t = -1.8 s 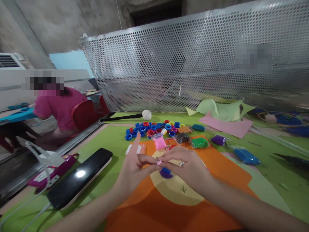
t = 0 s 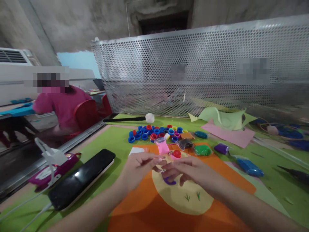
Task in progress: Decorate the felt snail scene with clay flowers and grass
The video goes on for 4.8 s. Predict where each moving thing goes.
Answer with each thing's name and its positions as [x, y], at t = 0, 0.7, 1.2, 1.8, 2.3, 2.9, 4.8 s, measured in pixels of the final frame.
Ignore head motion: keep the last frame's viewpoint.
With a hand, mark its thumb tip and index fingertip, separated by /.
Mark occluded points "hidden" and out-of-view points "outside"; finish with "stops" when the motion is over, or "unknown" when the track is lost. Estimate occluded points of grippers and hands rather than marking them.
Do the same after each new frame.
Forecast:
left hand: [161, 159]/[166, 159] [164, 159]/[163, 155] [164, 160]/[164, 158] [167, 161]/[158, 165] [163, 156]/[163, 156] [145, 141]/[144, 140] unknown
right hand: [172, 163]/[163, 170] [212, 170]/[204, 177] [216, 169]/[209, 175] [212, 168]/[206, 175] [212, 169]/[207, 177] [213, 172]/[210, 179] [210, 177]/[208, 184]

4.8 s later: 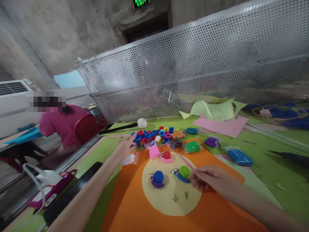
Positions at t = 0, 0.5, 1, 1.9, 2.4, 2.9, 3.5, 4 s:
clear bag of white clay: [129, 159] [129, 159] [134, 158] [144, 157] [167, 210] [164, 210] stops
right hand: [192, 175]/[193, 183] [193, 177]/[192, 183] [193, 177]/[191, 183] [197, 173]/[190, 174] [190, 222]/[183, 216] [194, 215]/[179, 211] [195, 216]/[180, 213] [195, 211]/[179, 206]

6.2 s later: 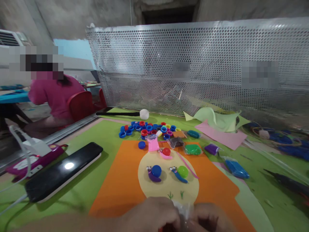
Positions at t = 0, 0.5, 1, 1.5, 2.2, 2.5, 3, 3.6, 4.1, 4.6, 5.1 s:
clear bag of white clay: [183, 212] [179, 216] [179, 195] [160, 171] [165, 176] [168, 179] [165, 176] [164, 181] [165, 182] [161, 181] [161, 181]
left hand: outside outside [175, 206]/[163, 223] [170, 189]/[168, 160] [172, 193]/[169, 166] [171, 190]/[171, 169] [170, 188]/[168, 168] [172, 198]/[171, 170] [172, 200]/[171, 173] [171, 199]/[170, 171] [173, 200]/[170, 169]

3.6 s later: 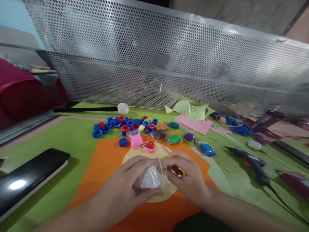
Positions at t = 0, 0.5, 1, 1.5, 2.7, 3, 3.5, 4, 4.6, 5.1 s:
clear bag of white clay: [152, 177] [152, 179] [149, 178] [148, 179] [127, 142] hidden hidden hidden [105, 157] [105, 157]
left hand: [160, 191]/[157, 164] [160, 193]/[158, 167] [160, 192]/[156, 165] [161, 193]/[156, 164] [135, 147]/[130, 132] unknown
right hand: [163, 168]/[161, 172] [162, 170]/[164, 175] [171, 158]/[172, 164] [166, 170]/[162, 171] [174, 147]/[177, 153] [175, 152]/[179, 154] [174, 148]/[174, 155] [170, 159]/[170, 157] [163, 219]/[154, 223] unknown

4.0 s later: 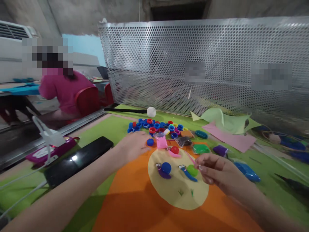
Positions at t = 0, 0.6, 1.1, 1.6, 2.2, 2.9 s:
left hand: [151, 147]/[153, 142] [176, 193]/[197, 166] [133, 128]/[129, 166] [130, 120]/[126, 145] [176, 116]/[176, 137] [161, 112]/[161, 127]
right hand: [199, 166]/[198, 163] [191, 219]/[179, 221] unknown

